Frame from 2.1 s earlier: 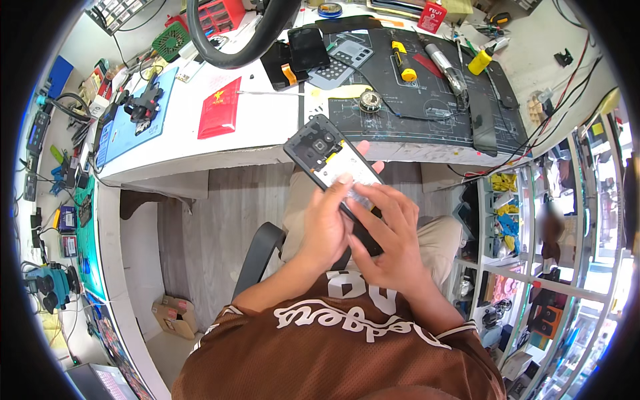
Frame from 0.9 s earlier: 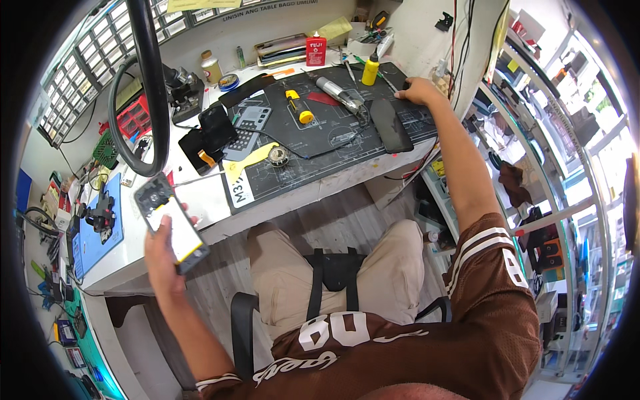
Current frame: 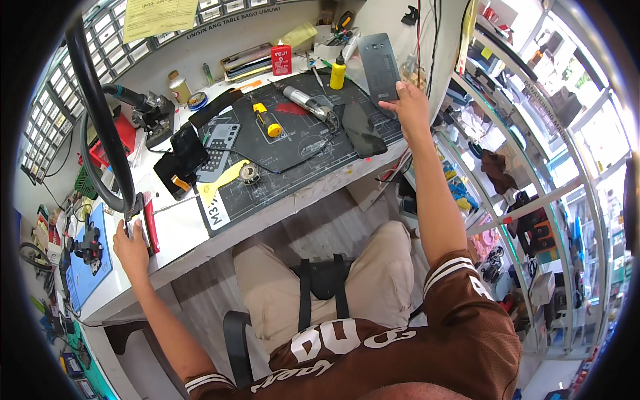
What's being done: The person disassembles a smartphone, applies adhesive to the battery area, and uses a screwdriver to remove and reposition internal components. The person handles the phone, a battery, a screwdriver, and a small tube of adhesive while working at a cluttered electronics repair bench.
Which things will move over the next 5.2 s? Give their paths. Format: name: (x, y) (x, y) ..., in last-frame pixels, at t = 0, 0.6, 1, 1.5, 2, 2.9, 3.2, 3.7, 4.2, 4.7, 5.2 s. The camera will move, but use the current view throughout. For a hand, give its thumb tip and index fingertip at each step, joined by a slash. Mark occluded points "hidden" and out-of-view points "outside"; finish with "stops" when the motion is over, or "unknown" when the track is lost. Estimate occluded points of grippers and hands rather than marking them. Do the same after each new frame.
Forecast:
black phone back cover: (380, 70) (346, 132) (253, 245) (255, 232) (250, 227) (348, 273) (350, 289) (328, 293) (275, 254) (409, 104) (371, 78)
left hand: (136, 221)/(120, 221) (128, 228)/(114, 227) (197, 240)/(268, 195) (194, 209)/(251, 175) (192, 240)/(259, 162) (270, 246)/(360, 244) (285, 254)/(352, 253) (300, 284)/(339, 248) (272, 259)/(291, 235) (281, 260)/(292, 233) (234, 268)/(246, 251)
right hand: (398, 82)/(387, 86) (385, 153)/(369, 150) (316, 237)/(299, 242) (312, 303)/(290, 248) (318, 298)/(288, 261) (317, 237)/(318, 227) (315, 237)/(312, 243) (371, 187)/(341, 177) (305, 265)/(297, 269) (411, 124)/(409, 121) (380, 83)/(392, 83)

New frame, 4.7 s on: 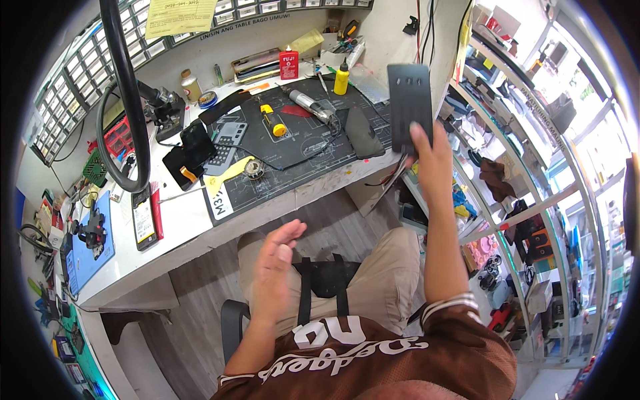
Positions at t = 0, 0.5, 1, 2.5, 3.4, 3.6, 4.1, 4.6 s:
black phone back cover: (410, 108) (378, 76) (380, 109) stops
white adhesive tube: (355, 54) (355, 54) (363, 54) (374, 229) (364, 251) (356, 253) (330, 260) (325, 257)
left hand: (283, 246)/(295, 224) (237, 253)/(249, 239) (230, 239)/(242, 231) (347, 201)/(347, 197) (329, 220)/(331, 213) (327, 236)/(329, 222) (280, 234)/(293, 229) (275, 229)/(279, 218)
right hand: (412, 128)/(411, 125) (388, 90)/(399, 90) (362, 54)/(358, 62) (363, 240)/(364, 214) (367, 254)/(351, 237) (357, 261)/(345, 241) (336, 263)/(324, 250) (339, 258)/(319, 249)

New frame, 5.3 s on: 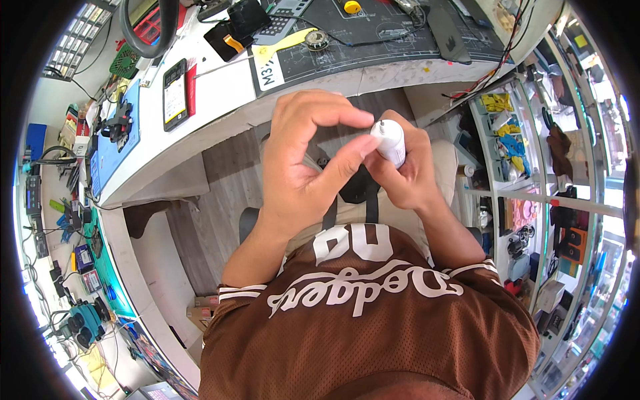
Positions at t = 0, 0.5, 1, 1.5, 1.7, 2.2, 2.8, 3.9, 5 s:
opened smartphone with exposed white battery: (175, 95) (175, 95) (175, 95) (175, 95) (175, 95) (175, 95) (175, 95) (180, 97) (149, 124)
white adhesive tube: (390, 142) (392, 151) (390, 154) (379, 148) (378, 150) (366, 148) (376, 155) (355, 134) (346, 148)
left hand: (365, 143)/(360, 123) (378, 153)/(373, 134) (382, 158)/(376, 141) (366, 145)/(363, 133) (370, 150)/(365, 138) (358, 148)/(353, 133) (367, 155)/(363, 140) (193, 89)/(167, 111) (146, 127)/(156, 99)
right hand: (362, 160)/(363, 147) (354, 158)/(360, 152) (351, 158)/(361, 158) (343, 155)/(352, 139) (345, 165)/(357, 141) (333, 154)/(326, 141) (339, 158)/(337, 150) (320, 149)/(333, 147) (346, 167)/(328, 136)

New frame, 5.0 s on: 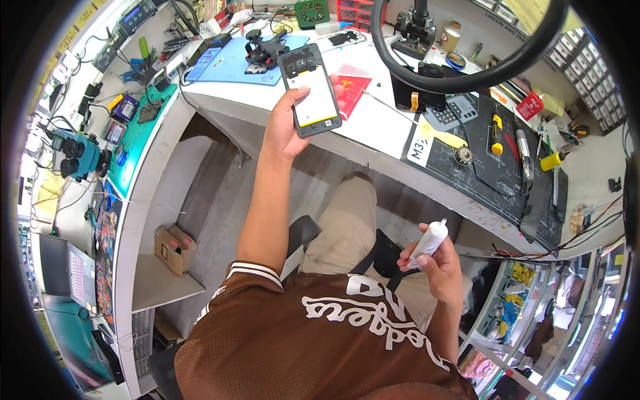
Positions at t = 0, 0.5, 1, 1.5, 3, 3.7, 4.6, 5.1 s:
opened smartphone with exposed white battery: (310, 90) (338, 137) (379, 182) (299, 151) (391, 141) (370, 158) (367, 164) (368, 164)
white adhesive tube: (428, 244) (467, 243) (504, 255) (405, 146) (354, 75) stops
left hand: (306, 89)/(325, 75) (342, 142)/(361, 119) (361, 176)/(385, 160) (294, 152)/(310, 131) (372, 127)/(373, 126) (359, 149)/(362, 143) (357, 159)/(363, 150) (359, 160)/(364, 151)
right hand: (418, 256)/(420, 225) (462, 249)/(466, 226) (507, 257)/(501, 239) (403, 156)/(407, 134) (478, 215)/(481, 205) (468, 192)/(471, 191) (464, 174)/(468, 172) (448, 181)/(453, 176)

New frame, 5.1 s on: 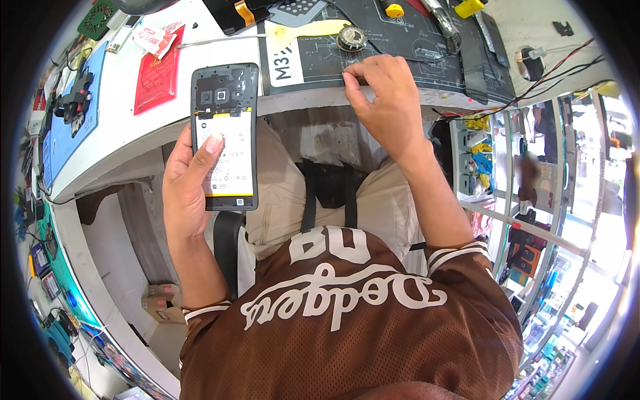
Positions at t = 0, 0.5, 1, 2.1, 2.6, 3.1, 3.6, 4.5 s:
opened smartphone with exposed white battery: (225, 137) (222, 141) (257, 106) (183, 170) (143, 216) (118, 302) (198, 170) (232, 149)
left hand: (215, 137)/(218, 115) (213, 142)/(215, 120) (251, 95)/(253, 73) (165, 172)/(170, 147) (126, 220)/(130, 194) (112, 317)/(108, 298) (183, 169)/(187, 140) (222, 145)/(221, 118)
right hand: (348, 80)/(351, 71) (335, 71)/(339, 69) (406, 129)/(401, 124) (350, 151)/(348, 154) (319, 144)/(324, 160) (175, 223)/(147, 199) (418, 18)/(419, 16) (406, 17)/(409, 19)

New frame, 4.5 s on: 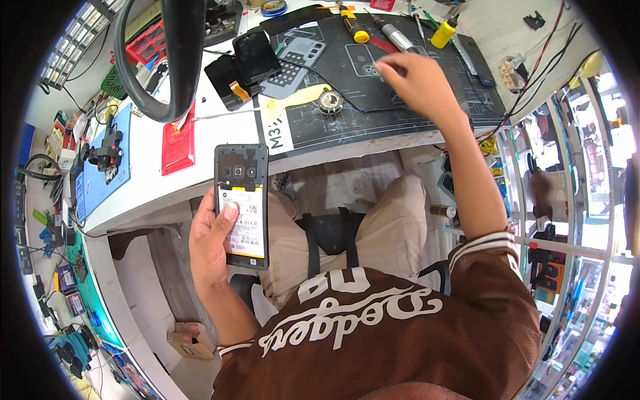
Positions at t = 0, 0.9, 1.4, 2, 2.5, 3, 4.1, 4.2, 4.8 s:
opened smartphone with exposed white battery: (242, 207) (246, 184) (251, 173) (291, 137) (311, 96) (319, 117) (345, 113) stops
round metal magnet screw holder: (330, 102) (330, 102) (330, 102) (380, 87) (382, 93) (401, 93) (420, 109) (419, 108) (417, 102)
left hand: (232, 204)/(232, 181) (237, 179)/(237, 156) (244, 164)/(246, 144) (287, 121)/(292, 110) (305, 85)/(308, 74) (330, 108)/(336, 88) (368, 133)/(359, 85) stops
right hand: (379, 67)/(385, 67) (372, 73)/(373, 66) (331, 119)/(322, 66) (376, 99)/(381, 47) (385, 103)/(377, 58) (400, 103)/(390, 59) (416, 125)/(415, 78) (415, 123)/(415, 78) (413, 115)/(414, 76)

